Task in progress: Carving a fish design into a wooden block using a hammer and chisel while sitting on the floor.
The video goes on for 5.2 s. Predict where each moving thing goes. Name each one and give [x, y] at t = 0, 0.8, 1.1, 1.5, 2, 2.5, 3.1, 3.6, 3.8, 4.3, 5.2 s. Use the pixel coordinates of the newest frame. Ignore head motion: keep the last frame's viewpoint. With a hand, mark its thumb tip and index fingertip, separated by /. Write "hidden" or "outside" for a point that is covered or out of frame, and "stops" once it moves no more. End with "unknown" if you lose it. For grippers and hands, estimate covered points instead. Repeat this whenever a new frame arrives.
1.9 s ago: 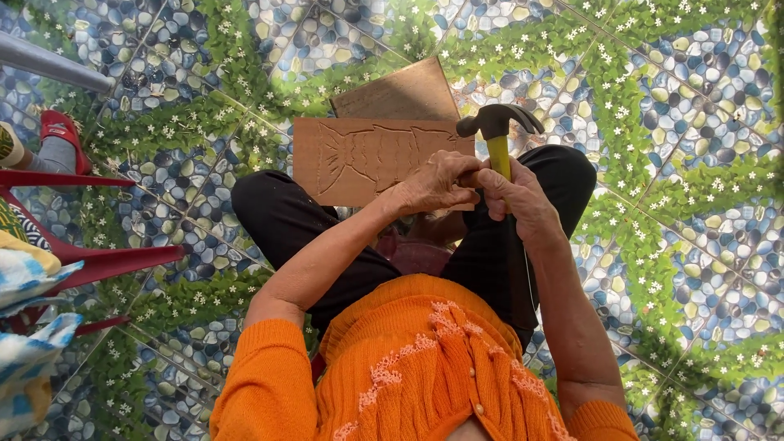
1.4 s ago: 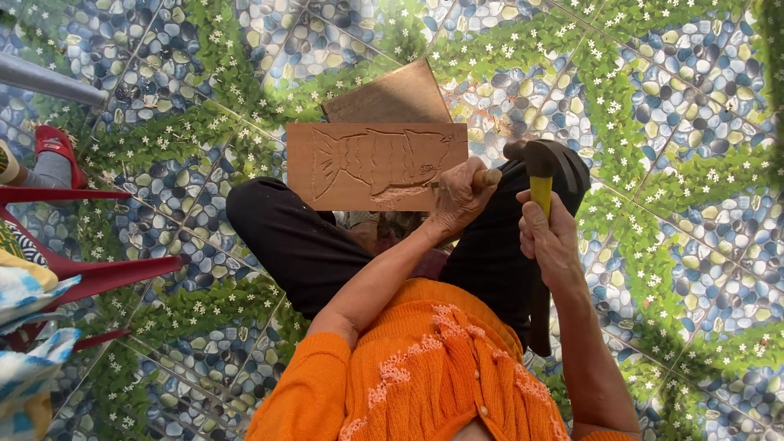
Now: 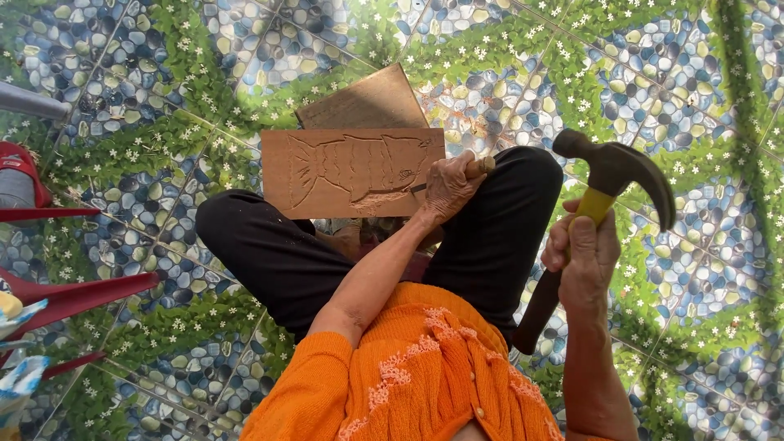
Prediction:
claw hammer with yellow and black handle: [583, 227] [599, 223] [534, 239] [533, 244] [529, 242] [533, 245] [566, 238] [544, 238] [646, 239] [574, 233] [570, 238]
wooden-handled chisel: [453, 175] [449, 186] stops
left hand: [476, 164]/[466, 178] [486, 177]/[460, 186] [484, 177]/[463, 185] [489, 178]/[468, 191] [492, 179]/[470, 190] [488, 174]/[466, 188] [490, 180]/[464, 189] [485, 177]/[464, 186] stops
right hand: [590, 214]/[566, 203] [600, 213]/[582, 202] [528, 223]/[515, 224] [528, 230]/[514, 230] [517, 232]/[508, 235] [530, 231]/[514, 233] [560, 226]/[548, 228] [542, 227]/[525, 232] [656, 229]/[632, 221] [574, 222]/[553, 222] [584, 223]/[552, 227]

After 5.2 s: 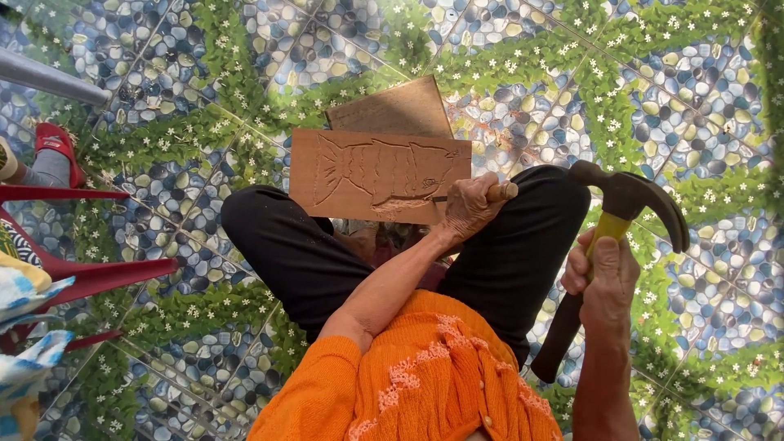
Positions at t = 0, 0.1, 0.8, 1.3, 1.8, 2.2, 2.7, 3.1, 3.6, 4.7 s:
claw hammer with yellow and black handle: [599, 251] [597, 257] [588, 261] [591, 259] [677, 275] [606, 244] [626, 251] [596, 255] [556, 260] [726, 293]
right hand: [616, 237]/[581, 239] [613, 242]/[581, 244] [605, 249]/[573, 249] [607, 248]/[577, 249] [701, 271]/[673, 254] [611, 232]/[589, 233] [645, 238]/[607, 238] [597, 236]/[577, 242] [547, 248]/[536, 252] [747, 285]/[711, 270]

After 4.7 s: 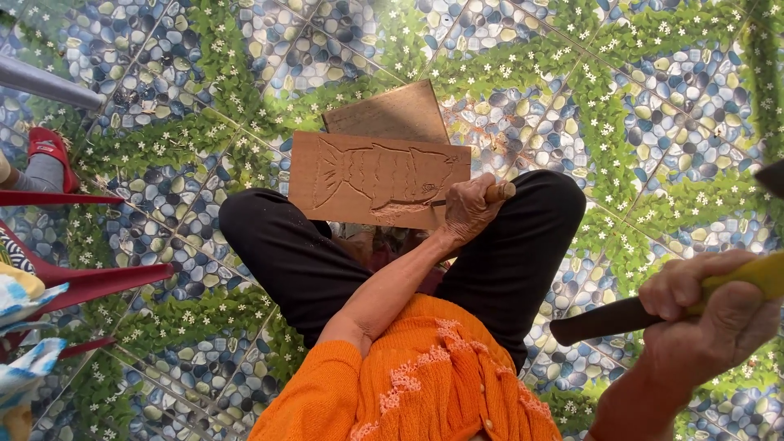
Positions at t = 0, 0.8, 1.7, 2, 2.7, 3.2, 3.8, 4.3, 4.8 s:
claw hammer with yellow and black handle: [723, 292] [553, 257] [603, 257] [599, 259] [622, 262] [679, 276] [584, 260] [629, 271] [636, 269]
right hand: [744, 284]/[708, 269] [548, 242]/[533, 248] [591, 250]/[582, 250] [593, 249]/[580, 251] [627, 251]/[605, 252] [691, 262]/[664, 256] [572, 250]/[565, 252] [628, 255]/[610, 260] [643, 257]/[623, 255]

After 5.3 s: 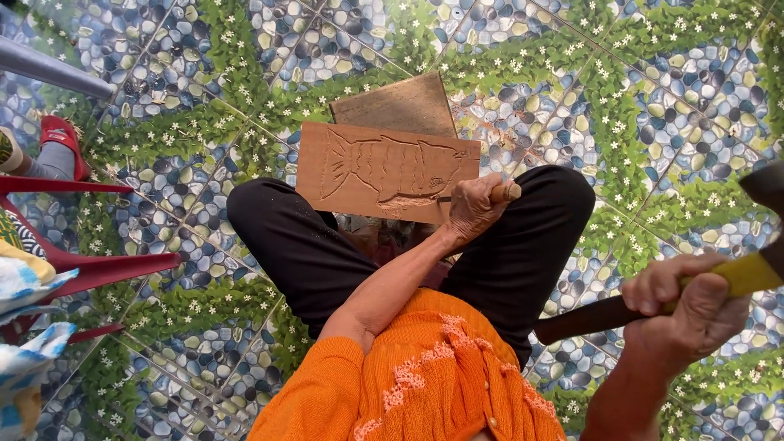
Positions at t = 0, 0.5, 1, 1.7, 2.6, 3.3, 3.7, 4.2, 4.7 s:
claw hammer with yellow and black handle: [703, 287] [637, 262] [639, 267] [583, 259] [570, 253] [573, 251] [571, 253] [571, 251] [590, 235]
wooden-handled chisel: [479, 196] [476, 193] [477, 194] [476, 195] [475, 200] [471, 151] [480, 157] [482, 158] [486, 174]
left hand: [517, 183]/[491, 198] [513, 186]/[492, 193] [513, 182]/[490, 194] [513, 187]/[489, 197] [508, 205]/[490, 203] [507, 156]/[497, 131] [505, 164]/[502, 151] [504, 165]/[502, 156] [509, 184]/[510, 174]
right hand: [722, 277]/[693, 267] [638, 247]/[622, 250] [646, 250]/[624, 251] [578, 242]/[573, 253] [564, 235]/[563, 245] [567, 232]/[564, 243] [567, 234]/[563, 245] [565, 233]/[560, 241] [591, 217]/[569, 216]

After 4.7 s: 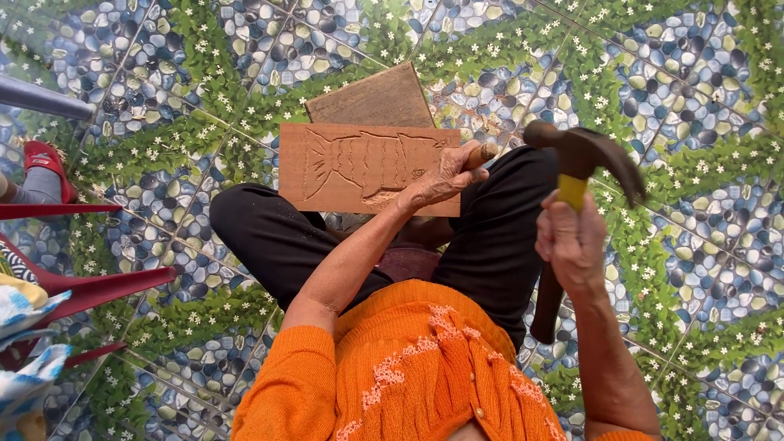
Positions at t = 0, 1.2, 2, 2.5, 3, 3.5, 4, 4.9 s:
claw hammer with yellow and black handle: [565, 218] [553, 215] [574, 221] [521, 235] stops
wooden-handled chisel: [463, 165] [453, 168] [433, 167] [406, 175] [390, 175] [394, 175] [384, 153] [363, 159]
left hand: [486, 173]/[486, 163] [481, 172]/[472, 169] [472, 170]/[459, 167] [441, 180]/[430, 175] [399, 176]/[392, 176] [405, 170]/[395, 173] [390, 144]/[379, 142] [349, 142]/[343, 149]
right hand: [563, 200]/[543, 200] [545, 193]/[536, 199] [574, 203]/[559, 206] [509, 217]/[504, 221] stops

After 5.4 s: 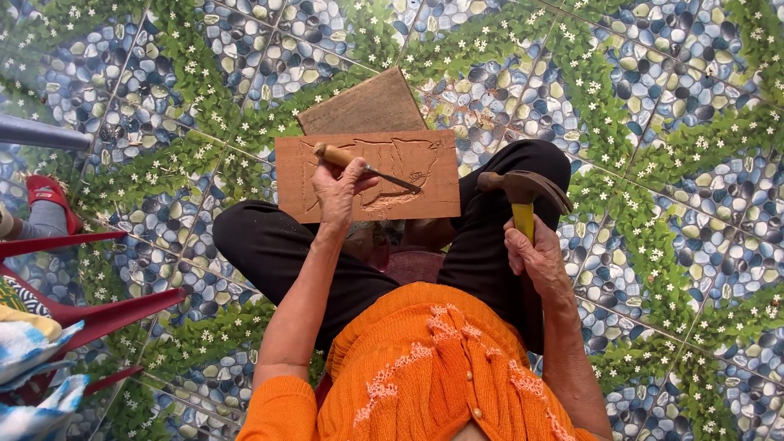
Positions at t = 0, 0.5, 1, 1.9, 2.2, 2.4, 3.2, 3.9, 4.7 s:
claw hammer with yellow and black handle: [526, 240] [527, 242] [527, 242] [483, 151] [491, 151] [484, 152] [492, 161] [531, 137] [557, 102]
wooden-handled chisel: [366, 169] [385, 162] [389, 160] [413, 147] [415, 151] [417, 150] [419, 155] [417, 147] [420, 148]
left hand: [360, 157]/[349, 157] [390, 155]/[376, 146] [396, 153]/[383, 147] [426, 143]/[416, 133] [429, 145]/[420, 133] [431, 149]/[423, 136] [433, 154]/[428, 139] [431, 151]/[423, 144] [434, 153]/[427, 146]
right hand: [510, 228]/[506, 228] [512, 230]/[508, 229] [512, 230]/[508, 230] [440, 99]/[442, 109] [441, 105]/[443, 115] [447, 95]/[444, 106] [446, 110]/[447, 117] [498, 71]/[486, 77] [533, 47]/[509, 43]

